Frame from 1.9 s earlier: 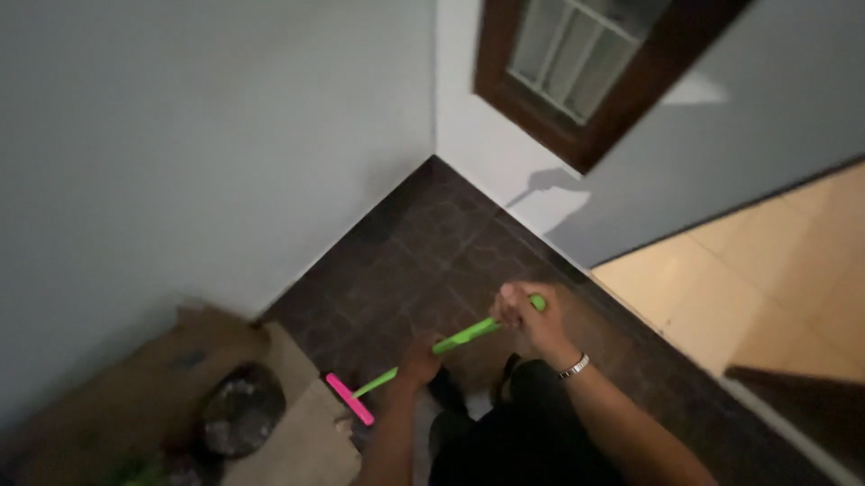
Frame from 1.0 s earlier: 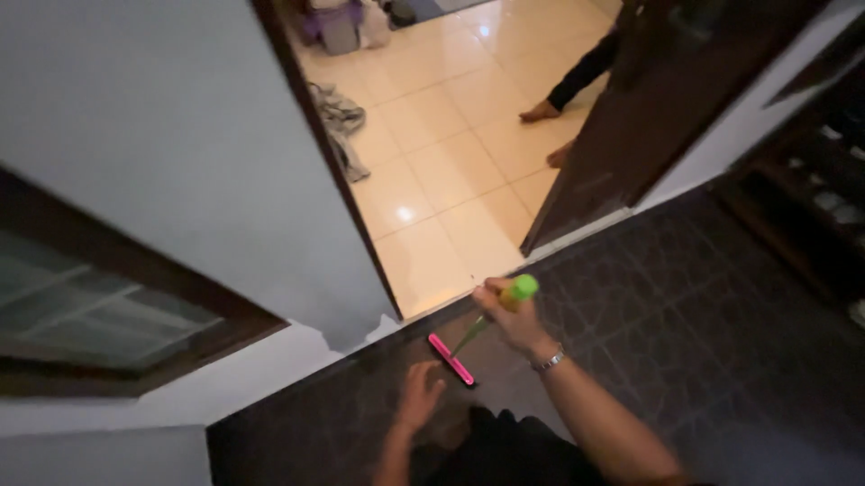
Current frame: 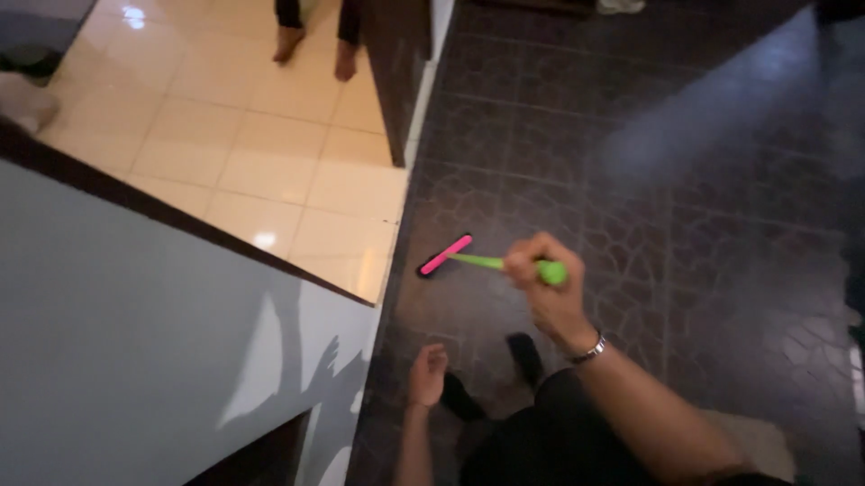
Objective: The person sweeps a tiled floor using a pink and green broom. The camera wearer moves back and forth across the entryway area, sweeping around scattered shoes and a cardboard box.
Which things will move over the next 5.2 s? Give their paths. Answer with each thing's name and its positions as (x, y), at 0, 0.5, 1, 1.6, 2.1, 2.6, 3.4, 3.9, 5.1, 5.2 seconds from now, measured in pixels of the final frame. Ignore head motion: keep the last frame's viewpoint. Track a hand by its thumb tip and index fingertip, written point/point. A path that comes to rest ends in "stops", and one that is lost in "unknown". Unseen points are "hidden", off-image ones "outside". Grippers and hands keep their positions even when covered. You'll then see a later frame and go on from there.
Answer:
pink and green broom: (489, 262) (624, 338) outside (842, 337) outside outside outside outside outside outside
left hand: (445, 354)/(443, 345) (571, 351)/(564, 316) outside (772, 333)/(781, 332) outside outside outside outside outside outside
right hand: (516, 259)/(524, 275) (687, 364)/(690, 378) outside outside outside outside outside outside outside outside

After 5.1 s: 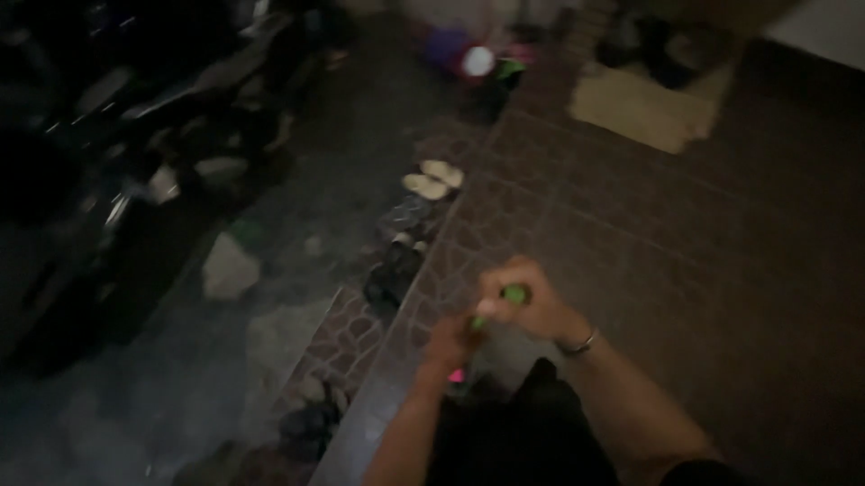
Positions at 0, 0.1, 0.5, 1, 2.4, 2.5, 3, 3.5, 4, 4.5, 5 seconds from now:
pink and green broom: (478, 324) (465, 317) (472, 308) (773, 439) outside outside outside outside outside outside outside
left hand: (485, 336)/(481, 315) (458, 328)/(460, 312) (457, 309)/(456, 300) (712, 430)/(716, 429) outside (853, 404)/(857, 399) outside outside outside outside outside
right hand: (483, 307)/(494, 317) (485, 323)/(503, 329) (571, 354)/(569, 360) outside outside outside outside outside outside outside outside

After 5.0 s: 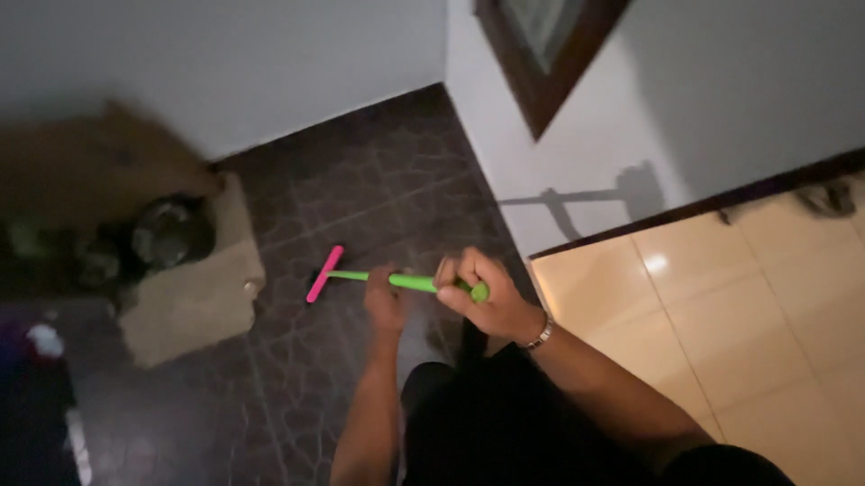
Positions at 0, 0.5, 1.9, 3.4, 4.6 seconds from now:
pink and green broom: (399, 281) (332, 379) outside (367, 478) outside
left hand: (401, 278)/(396, 266) (375, 334)/(375, 334) outside (385, 393)/(390, 396) (363, 478)/(364, 481)
right hand: (441, 290)/(474, 283) (291, 420)/(330, 386) outside outside outside

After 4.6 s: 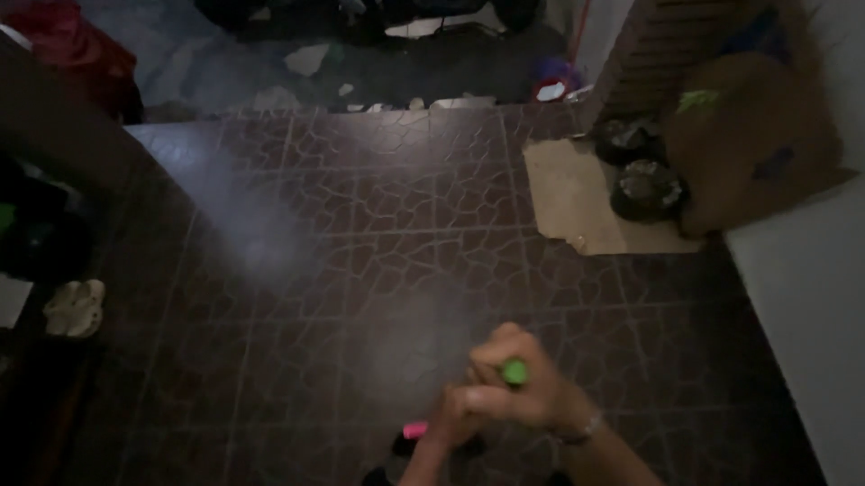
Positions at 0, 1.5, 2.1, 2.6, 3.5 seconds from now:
pink and green broom: (462, 402) (460, 323) (570, 288) (529, 210) (577, 467)
left hand: (490, 394)/(483, 390) (470, 324)/(462, 316) (537, 299)/(542, 296) (513, 226)/(520, 227) (548, 435)/(562, 445)
right hand: (468, 396)/(520, 387) (439, 426)/(477, 433) (622, 274)/(639, 307) (556, 230)/(551, 250) outside

